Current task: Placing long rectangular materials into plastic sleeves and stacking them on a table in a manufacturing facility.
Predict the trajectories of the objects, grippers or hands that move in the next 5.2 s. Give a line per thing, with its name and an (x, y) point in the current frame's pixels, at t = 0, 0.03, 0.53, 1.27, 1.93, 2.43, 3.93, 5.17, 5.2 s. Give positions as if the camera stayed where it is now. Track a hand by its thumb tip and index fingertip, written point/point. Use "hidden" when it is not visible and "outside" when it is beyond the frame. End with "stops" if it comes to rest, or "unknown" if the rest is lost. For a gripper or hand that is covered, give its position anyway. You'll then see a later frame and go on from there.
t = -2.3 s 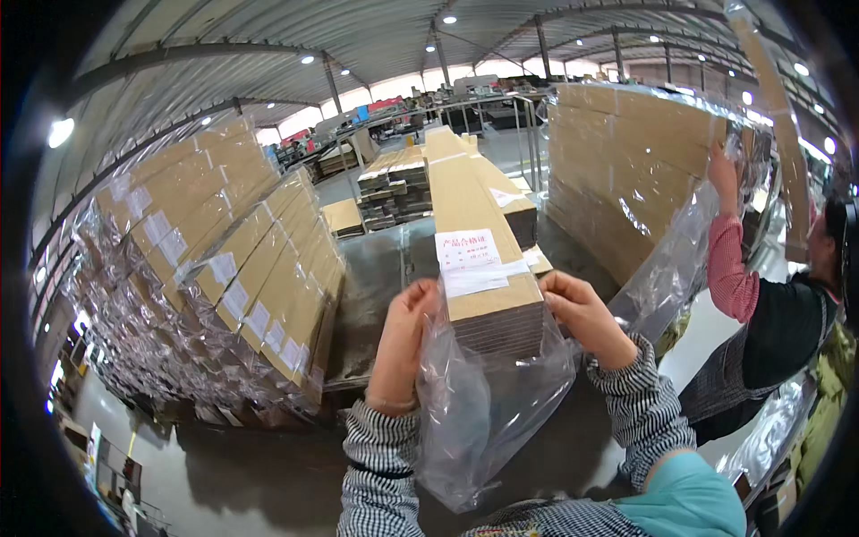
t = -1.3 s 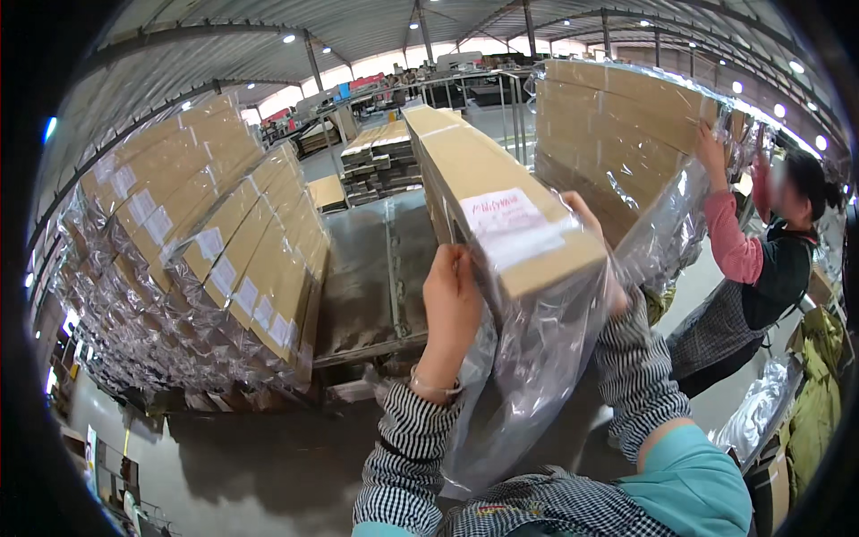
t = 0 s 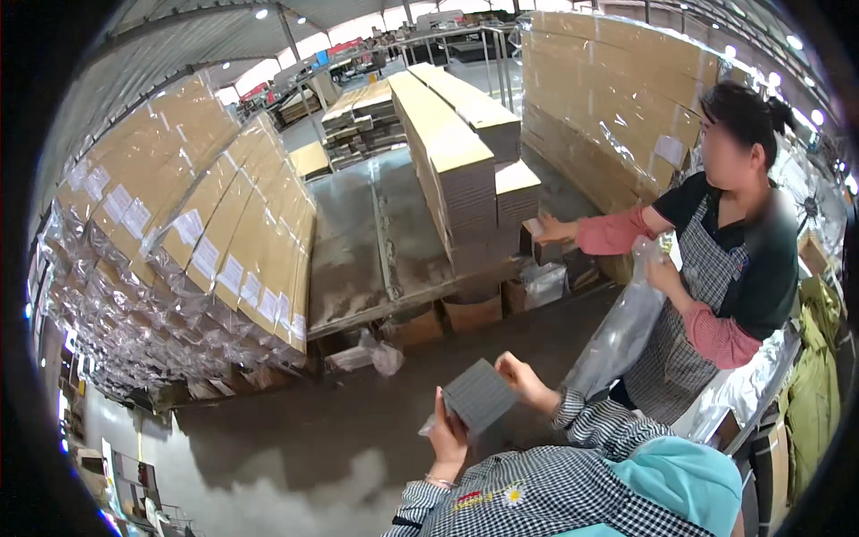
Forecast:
long cardboard strip bundle: (479, 396) (470, 398) (422, 384) (243, 214) (189, 170) stops
long cardboard strip bundle: (440, 124) (440, 124) (440, 124) (440, 124) (440, 124) (430, 116) (468, 153) (447, 177) (443, 178)
clear plastic sleeve: (436, 424) (425, 429) (413, 362) (239, 204) (189, 170) stops
clear plastic sleeve: hidden hidden hidden (266, 443) (235, 384) (306, 399) (524, 330) (506, 383) (501, 385)
left hand: (449, 413)/(439, 389) (445, 412)/(436, 389) (409, 394)/(412, 400) (198, 433)/(195, 425) (221, 390)/(219, 390) (250, 355)/(244, 322) (494, 285)/(494, 286) (469, 341)/(466, 336) (468, 349)/(461, 337)
right hand: (497, 377)/(498, 370) (494, 371)/(495, 365) (449, 409)/(467, 355) (254, 201)/(255, 196) (233, 218)/(230, 201) (460, 178)/(474, 151) (581, 257)/(589, 255) (525, 302)/(525, 306) (520, 310)/(522, 310)

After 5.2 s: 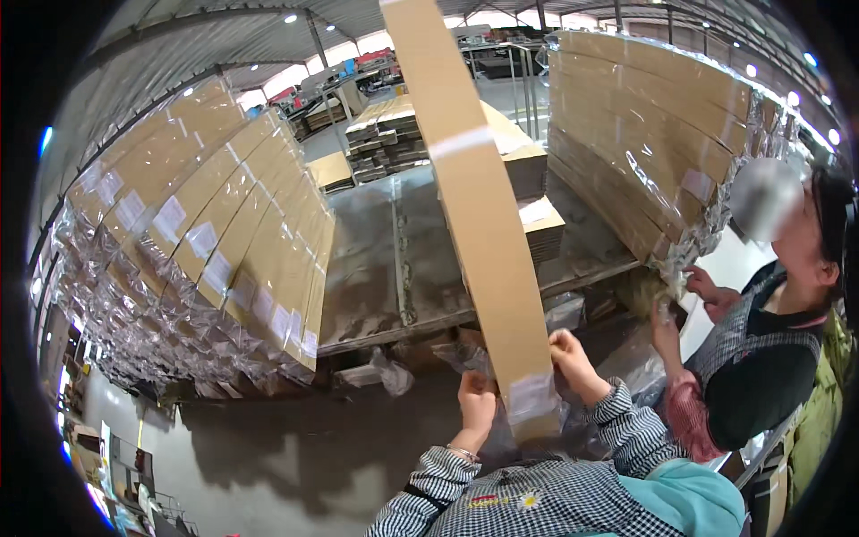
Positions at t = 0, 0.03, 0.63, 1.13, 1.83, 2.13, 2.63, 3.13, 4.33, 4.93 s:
long cardboard strip bundle: (476, 208) (472, 209) (460, 420) (437, 378) (340, 285) (342, 262) (339, 271) stops
long cardboard strip bundle: hidden hidden (454, 168) (454, 168) (454, 168) (454, 168) (454, 168) (462, 178) (482, 214) (482, 214)
clear plastic sleeve: (517, 423) (512, 423) (455, 422) (405, 358) (339, 285) (341, 262) (339, 271) stops
clear plastic sleeve: hidden hidden hidden hidden hidden hidden (312, 371) (366, 426) (483, 387) (498, 383)
left hand: (484, 378)/(482, 373) (482, 385)/(477, 373) (437, 433)/(430, 414) (375, 423)/(382, 427) (256, 382)/(251, 368) (275, 338)/(274, 326) (287, 356)/(287, 348) (336, 349)/(336, 322) (459, 364)/(456, 366) (465, 353)/(470, 351)
right hand: (545, 344)/(545, 349) (540, 351)/(541, 352) (485, 389)/(486, 387) (439, 461)/(446, 410) (342, 263)/(347, 263) (347, 269)/(348, 277) (464, 233)/(479, 204) (485, 247)/(496, 223) (524, 350)/(526, 351) (552, 352)/(556, 355)

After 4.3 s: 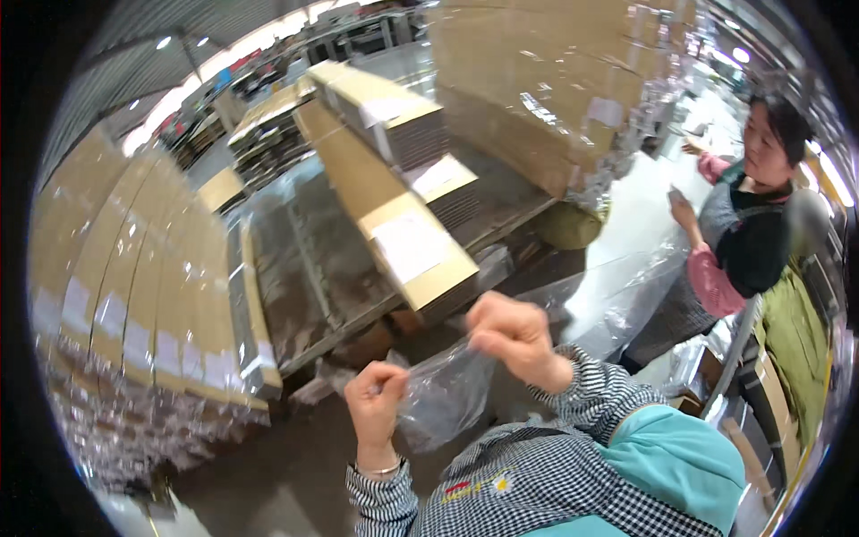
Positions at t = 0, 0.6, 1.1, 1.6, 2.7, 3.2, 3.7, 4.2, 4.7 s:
long cardboard strip bundle: (373, 201) (373, 201) (366, 203) (381, 247) (370, 296) (264, 276) (343, 441) (389, 469) (336, 359)
clear plastic sleeve: (443, 393) (461, 375) (424, 358) (471, 375) (471, 443) (442, 450) (428, 491) (386, 472) (272, 368)
left hand: (406, 375)/(403, 378) (406, 357)/(410, 352) (384, 296)/(389, 299) (378, 314)/(385, 307) (419, 401)/(415, 394) (368, 408)/(362, 393) (378, 473)/(363, 462) (376, 485)/(379, 481) (229, 456)/(231, 448)
right hand: (473, 342)/(476, 341) (501, 327)/(504, 327) (448, 252)/(447, 253) (456, 268)/(454, 272) (473, 357)/(479, 371) (435, 378)/(424, 360) (407, 426)/(402, 417) (383, 407)/(381, 403) (396, 484)/(370, 446)

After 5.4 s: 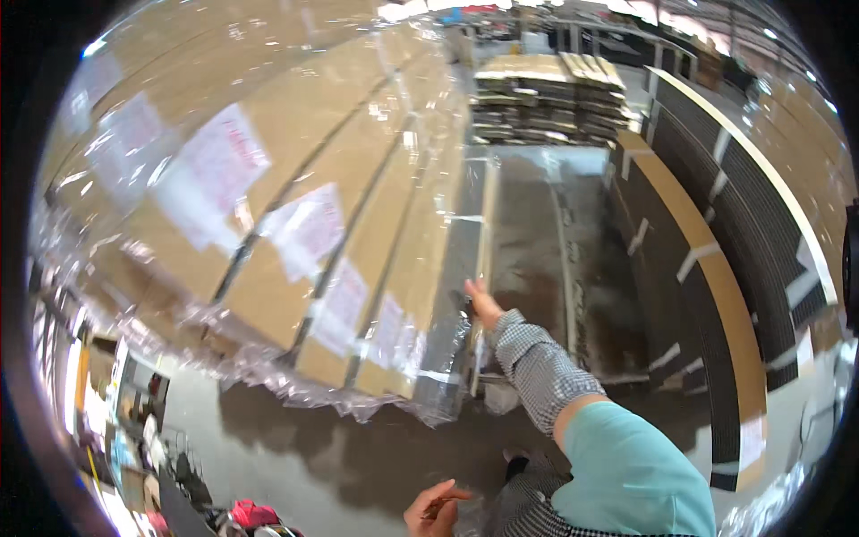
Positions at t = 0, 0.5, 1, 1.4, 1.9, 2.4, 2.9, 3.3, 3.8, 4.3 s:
long cardboard strip bundle: (711, 268) (711, 268) (718, 326) (751, 387) (751, 387) (751, 387) (756, 380) (735, 402) (682, 307) (677, 506)
clear plastic sleeve: hidden outside outside outside hidden (698, 522) (702, 503) (694, 502) (649, 489) (669, 524)
left hand: (453, 497)/(451, 479) (541, 532)/(552, 517) outside outside/(737, 515) (695, 532)/outside (656, 510)/(661, 505) (672, 457)/(677, 454) (680, 442)/(679, 444) (634, 452)/(630, 450) (636, 505)/(638, 492)
right hand: (468, 278)/(469, 280) (693, 431)/(715, 415) (716, 475)/(748, 444) outside/(710, 529) (750, 530)/outside (723, 497)/(726, 494) (743, 444)/(742, 440) (731, 425)/(726, 428) (676, 436)/(677, 429) (677, 475)/(678, 473)

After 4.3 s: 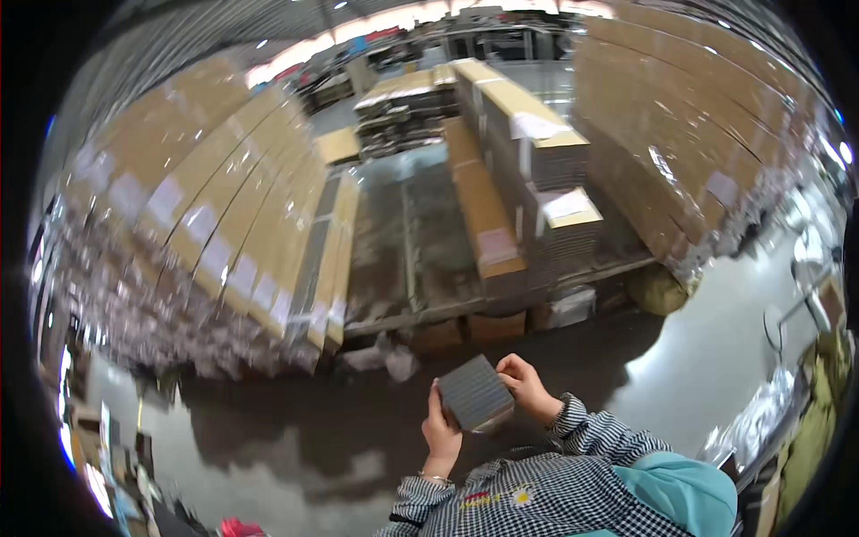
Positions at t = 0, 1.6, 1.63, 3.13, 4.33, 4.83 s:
long cardboard strip bundle: (474, 393) (312, 257) stops
stack of cardboard bundles: (523, 154) (523, 154) (523, 154) (499, 170) (439, 242) (365, 241)
clear plastic sleeve: (486, 419) (315, 258) (317, 256) (309, 254) stops
left hand: (449, 402)/(443, 387) (287, 392)/(297, 396) (288, 384)/(297, 387) (454, 221)/(455, 211) (401, 313)/(425, 319) (350, 325)/(370, 328)
right hand: (497, 374)/(498, 372) (313, 236)/(319, 244) (317, 241)/(321, 248) (586, 201)/(576, 204) (536, 326)/(525, 330) (462, 329)/(455, 333)

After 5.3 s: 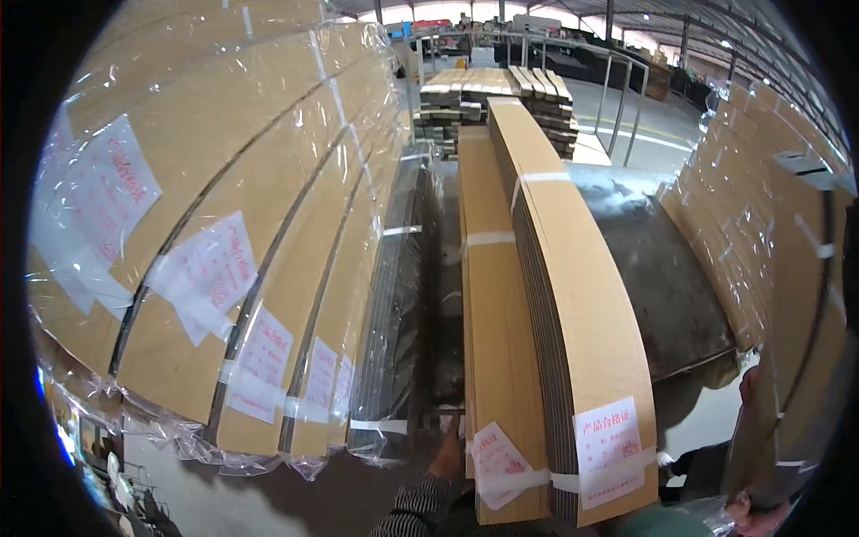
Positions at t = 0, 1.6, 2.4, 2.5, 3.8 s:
stack of cardboard bundles: (544, 302) (515, 340) stops
right hand: (623, 433)/(603, 433) outside outside outside unknown

